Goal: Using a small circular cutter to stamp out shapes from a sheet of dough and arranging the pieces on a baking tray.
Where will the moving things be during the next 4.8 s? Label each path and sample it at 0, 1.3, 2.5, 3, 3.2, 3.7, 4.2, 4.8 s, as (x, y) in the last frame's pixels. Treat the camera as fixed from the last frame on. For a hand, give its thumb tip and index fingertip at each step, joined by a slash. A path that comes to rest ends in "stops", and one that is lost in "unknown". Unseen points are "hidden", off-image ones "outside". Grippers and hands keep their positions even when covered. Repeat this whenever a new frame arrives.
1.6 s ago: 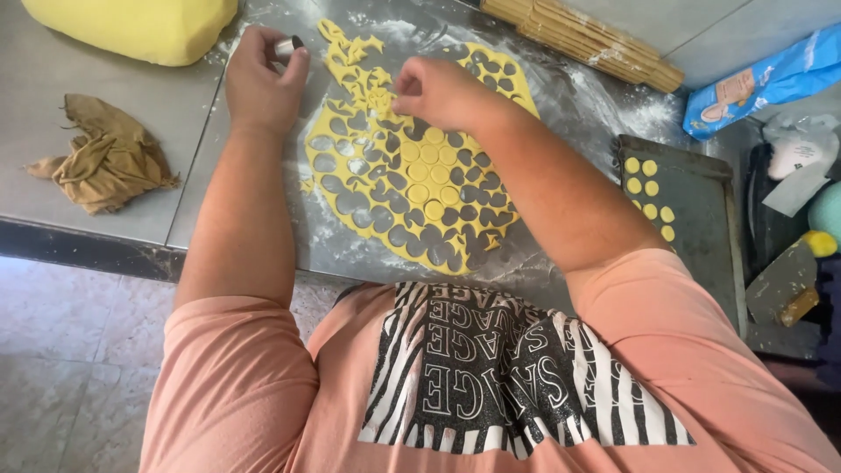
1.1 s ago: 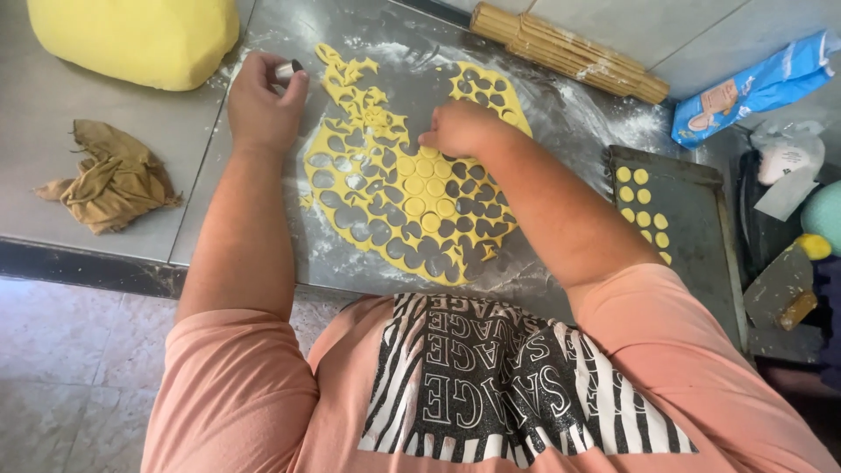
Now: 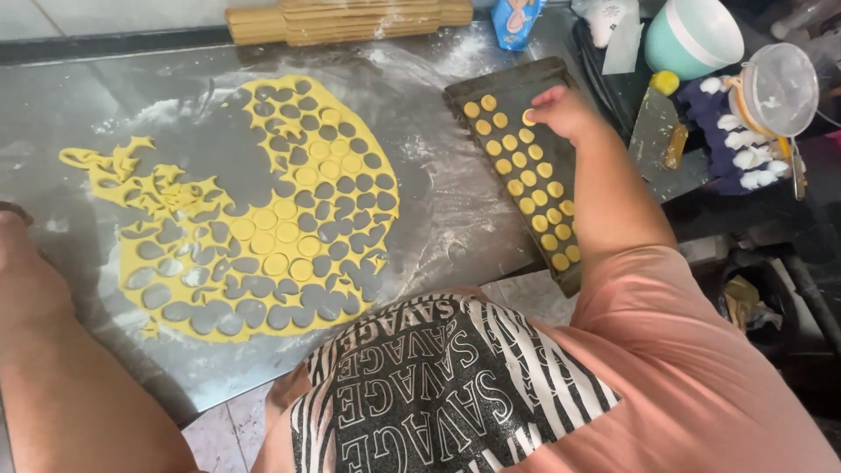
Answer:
yellow dough disc: (264, 218) (264, 218) (264, 218) (264, 218) (264, 218) (264, 218) (248, 233) (305, 184)
left hand: (17, 225)/(36, 229) (17, 218)/(5, 218) (28, 222)/(20, 229) (25, 221)/(18, 228) (28, 221)/(19, 227) (26, 222)/(18, 229) (24, 220)/(17, 228) (27, 217)/(20, 220)
right hand: (525, 117)/(533, 107) (278, 192)/(270, 186) (247, 200)/(239, 197) (240, 228)/(232, 217) (241, 228)/(225, 213) (193, 204)/(174, 191) (234, 245)/(238, 229) (309, 185)/(296, 172)

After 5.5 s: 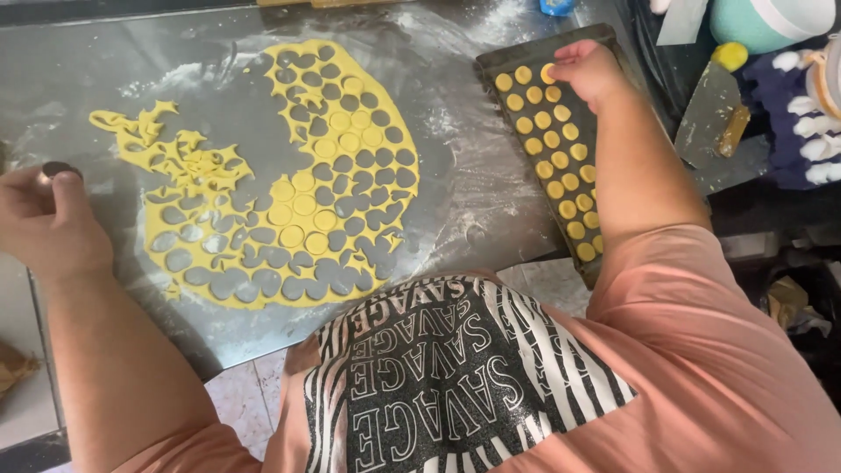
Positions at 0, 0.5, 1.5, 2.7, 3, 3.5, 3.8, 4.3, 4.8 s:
small round metal cutter: (57, 175) (52, 180) (53, 177) (54, 176) (39, 174) (37, 172) (36, 170) (34, 168) (75, 231)
yellow dough disc: (282, 191) (282, 191) (282, 191) (274, 199) (424, 142) (645, 211) (630, 219) (623, 218) (634, 221)
right hand: (548, 72)/(556, 58) (536, 76)/(546, 61) (279, 174)/(285, 177) (274, 199)/(271, 187) (428, 143)/(418, 132) (645, 216)/(647, 202) (629, 220)/(630, 213) (622, 220)/(628, 212) (517, 278)/(513, 268)

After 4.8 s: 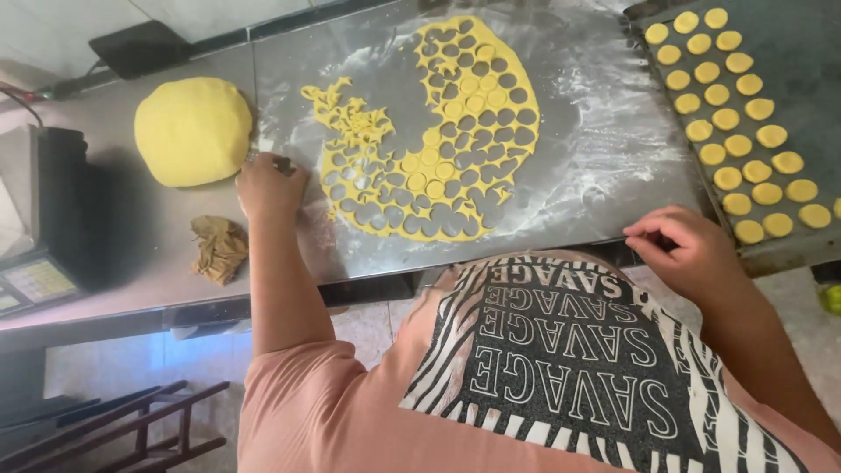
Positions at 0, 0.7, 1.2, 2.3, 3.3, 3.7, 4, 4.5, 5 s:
yellow dough disc: hidden (429, 132) (430, 121) (620, 179) (834, 180) (835, 171) (837, 174) outside outside
tiny yellow dough scrap: hidden hidden hidden hidden outside outside outside (840, 339) (708, 263)
left hand: (302, 170)/(279, 160) (432, 135)/(417, 135) (428, 129)/(422, 124) (608, 185)/(624, 167) (810, 189)/(834, 173) (837, 166)/outside (836, 167)/outside (826, 157)/outside (707, 268)/(709, 260)
right hand: (634, 245)/(632, 234) (690, 290)/(698, 284) (669, 312)/(675, 308) (711, 282)/(723, 272) outside (839, 347)/outside outside (830, 341)/(835, 337) (712, 263)/(709, 254)

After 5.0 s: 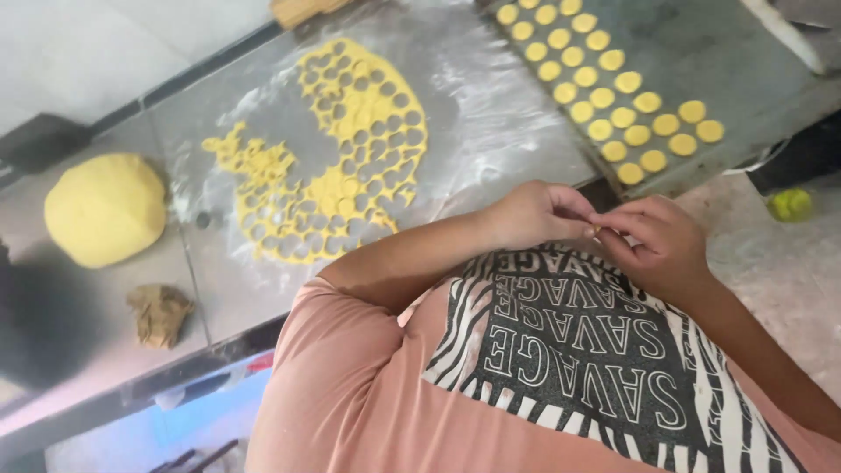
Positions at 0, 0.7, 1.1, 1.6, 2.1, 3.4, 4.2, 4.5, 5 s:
yellow dough disc: hidden hidden hidden hidden hidden (311, 189) (313, 181) (333, 169) (629, 84)
tiny yellow dough scrap: (594, 227) (304, 142) stops
left hand: (592, 233)/(595, 224) (290, 173)/(294, 179) (303, 175)/(307, 189) (313, 172)/(321, 174) (284, 171)/(289, 168) (294, 185)/(296, 194) (308, 191)/(310, 181) (337, 174)/(331, 164) (629, 88)/(626, 73)
right hand: (597, 226)/(593, 219) (518, 243)/(517, 237) (511, 263)/(510, 256) (507, 266)/(502, 258) (505, 263)/(501, 255) (503, 268)/(498, 256) (517, 273)/(513, 261) (544, 269)/(540, 255) (648, 269)/(645, 258)

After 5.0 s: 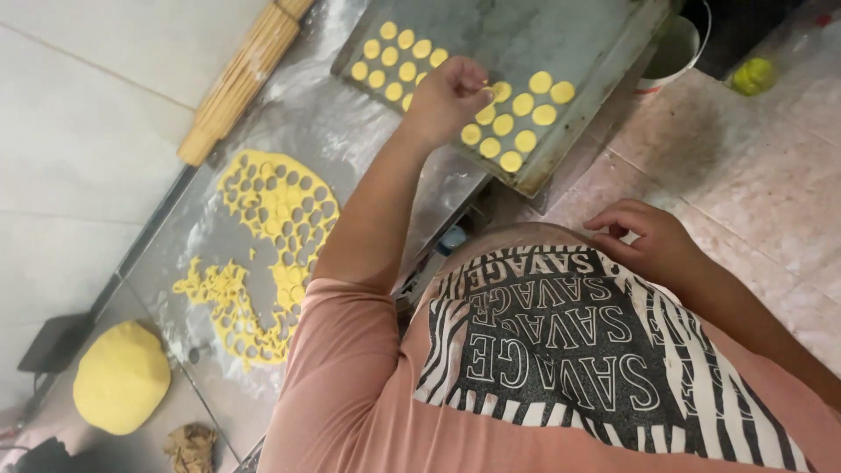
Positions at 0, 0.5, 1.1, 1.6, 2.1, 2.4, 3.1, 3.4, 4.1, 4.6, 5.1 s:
yellow dough disc: (488, 91) (524, 69) (515, 72) stops
yellow dough disc: hidden hidden hidden hidden hidden hidden (279, 280) (278, 280) (312, 198) (483, 61) (494, 59)
left hand: (488, 95)/(480, 83) (521, 62)/(521, 56) (494, 84)/(484, 71) (265, 265)/(252, 290) (277, 270)/(275, 270) (280, 265)/(276, 259) (271, 267)/(279, 257) (280, 288)/(278, 274) (318, 202)/(313, 193) (485, 62)/(479, 57) (496, 60)/(491, 50)
right hand: (592, 239)/(586, 228) (644, 216)/(639, 203) (659, 203)/(659, 209) (595, 210)/(606, 223) (539, 249)/(546, 256) (543, 264)/(548, 269) (532, 273)/(531, 270) (533, 273)/(534, 268) (569, 251)/(571, 247) (634, 233)/(633, 231) (655, 229)/(654, 222)

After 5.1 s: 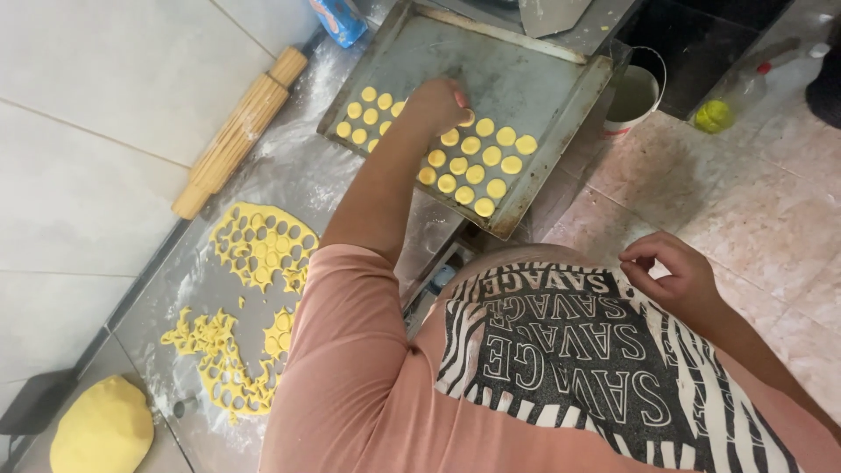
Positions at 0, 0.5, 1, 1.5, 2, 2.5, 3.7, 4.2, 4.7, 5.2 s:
yellow dough disc: hidden hidden hidden hidden (263, 353) (266, 349) (439, 104) (443, 105) (437, 108) hidden
left hand: (468, 117)/(464, 109) (361, 217)/(359, 212) (256, 339)/(256, 340) (267, 344)/(267, 340) (229, 310)/(228, 305) (266, 353)/(274, 339) (437, 104)/(432, 100) (442, 101)/(440, 102) (395, 140)/(390, 128) (261, 323)/(260, 333)
right hand: (624, 266)/(622, 259) (594, 267)/(593, 261) (511, 280)/(515, 284) (493, 313)/(493, 311) (491, 328)/(490, 323) (488, 319)/(487, 315) (615, 273)/(616, 270) (630, 249)/(630, 247) (590, 255)/(590, 251) (508, 288)/(507, 281)

